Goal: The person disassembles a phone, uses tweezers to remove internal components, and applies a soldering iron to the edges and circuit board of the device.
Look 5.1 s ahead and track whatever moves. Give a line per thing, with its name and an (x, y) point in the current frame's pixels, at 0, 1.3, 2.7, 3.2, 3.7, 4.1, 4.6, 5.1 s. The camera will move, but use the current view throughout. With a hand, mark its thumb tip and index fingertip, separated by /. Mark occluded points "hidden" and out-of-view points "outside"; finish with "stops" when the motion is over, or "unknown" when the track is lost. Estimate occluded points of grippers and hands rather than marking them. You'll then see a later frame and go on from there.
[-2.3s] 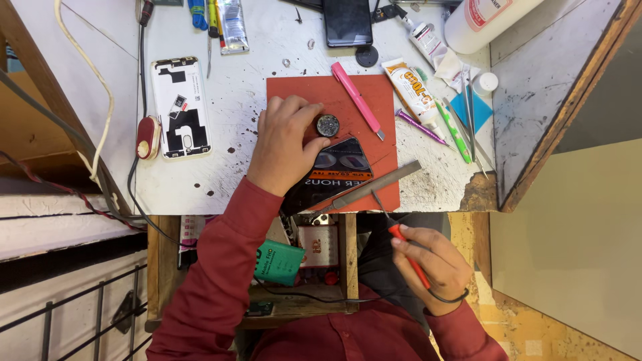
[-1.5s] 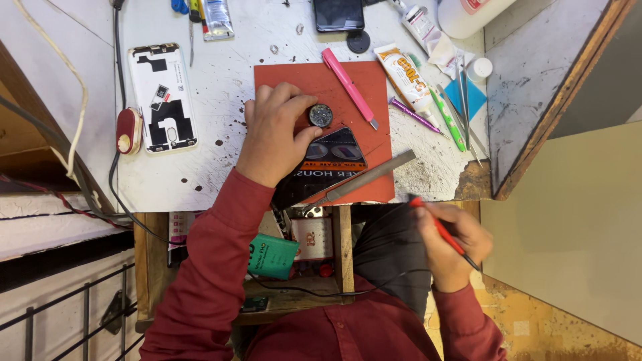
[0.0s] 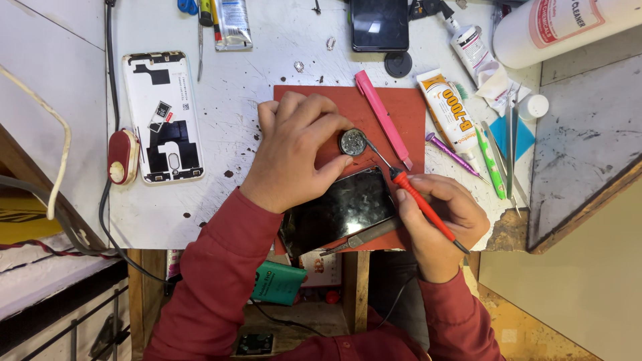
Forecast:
red-handled soldering iron: (409, 190) (412, 186) (450, 238) (422, 238) (412, 239) stops
black smartphone without back cover: (336, 212) (336, 212) (324, 188) (331, 193) stops
left hand: (348, 162)/(346, 133) (351, 163)/(344, 134) (296, 218)/(292, 198) (291, 216)/(295, 201) (286, 216)/(295, 199) stops
right hand: (404, 191)/(415, 180) (409, 193)/(421, 182) (453, 254)/(463, 235) (413, 242)/(431, 236) (405, 241)/(422, 236) stops

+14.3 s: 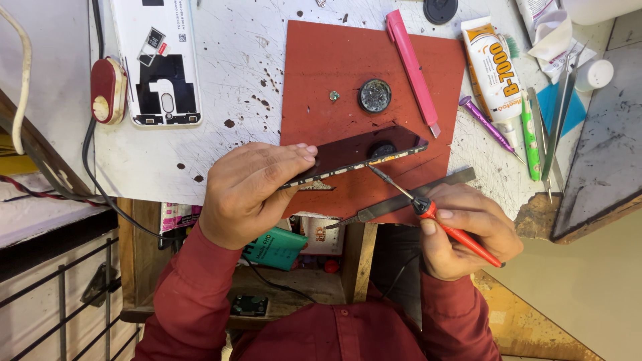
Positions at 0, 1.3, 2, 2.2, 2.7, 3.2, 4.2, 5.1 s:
red-handled soldering iron: (432, 216) (432, 218) (429, 217) (429, 217) (429, 218) (428, 218) (430, 217) (420, 239)
right hand: (428, 213)/(444, 209) (426, 216)/(444, 211) (424, 215)/(442, 212) (423, 215)/(441, 212) (422, 217)/(440, 214) (421, 216)/(439, 214) (423, 216)/(442, 214) (420, 261)/(420, 255)

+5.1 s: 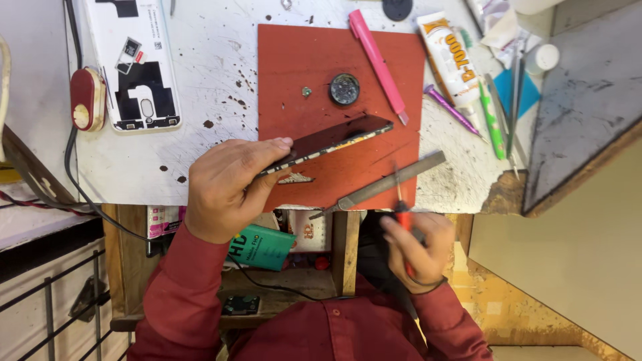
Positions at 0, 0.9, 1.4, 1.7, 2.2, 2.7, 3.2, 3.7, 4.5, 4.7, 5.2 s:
red-handled soldering iron: (403, 221) (387, 209) (504, 201) (477, 198) (470, 208) (482, 177) (393, 121) (404, 119) (401, 117) (420, 121) (411, 193)
black smartphone without back cover: (321, 145) (320, 155) (318, 147) (313, 144) (313, 144) (312, 161) (310, 171) (308, 168) (308, 168) (308, 168) (302, 148)
left hand: (285, 165)/(283, 147) (284, 175)/(282, 155) (284, 168)/(283, 147) (282, 163)/(278, 144) (282, 164)/(278, 145) (273, 185)/(280, 167) (266, 190)/(267, 177) (264, 188)/(265, 176) unknown
right hand: (406, 242)/(404, 235) (336, 225)/(356, 214) (519, 214)/(512, 201) (502, 205)/(485, 201) (495, 209)/(478, 208) (489, 185)/(488, 175) (393, 125)/(400, 113) (401, 124)/(410, 111) (398, 123)/(407, 110) (420, 126)/(429, 116) (413, 201)/(434, 193)

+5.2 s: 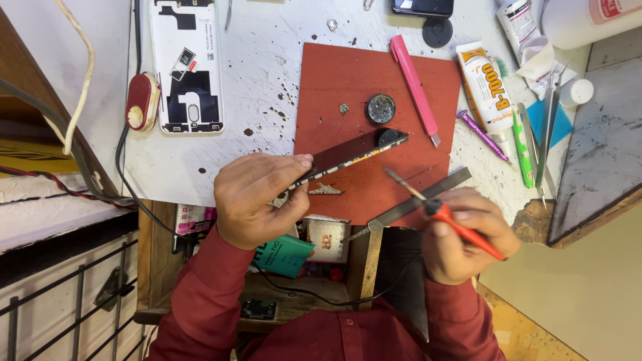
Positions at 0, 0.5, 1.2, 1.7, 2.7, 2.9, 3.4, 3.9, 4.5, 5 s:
red-handled soldering iron: (442, 214) (420, 211) (424, 211) (417, 211) (416, 213) (421, 211) (434, 262) (431, 279) outside outside
black smartphone without back cover: (339, 163) (341, 162) (341, 160) (341, 161) (341, 161) (341, 159) (340, 163) (293, 166) (119, 197) (155, 205)
right hand: (444, 222)/(466, 216) (413, 211)/(433, 210) (414, 208)/(434, 211) (408, 210)/(427, 210) (407, 209)/(426, 210) (415, 211)/(435, 212) (423, 256)/(418, 253) (416, 269)/(412, 268) outside outside

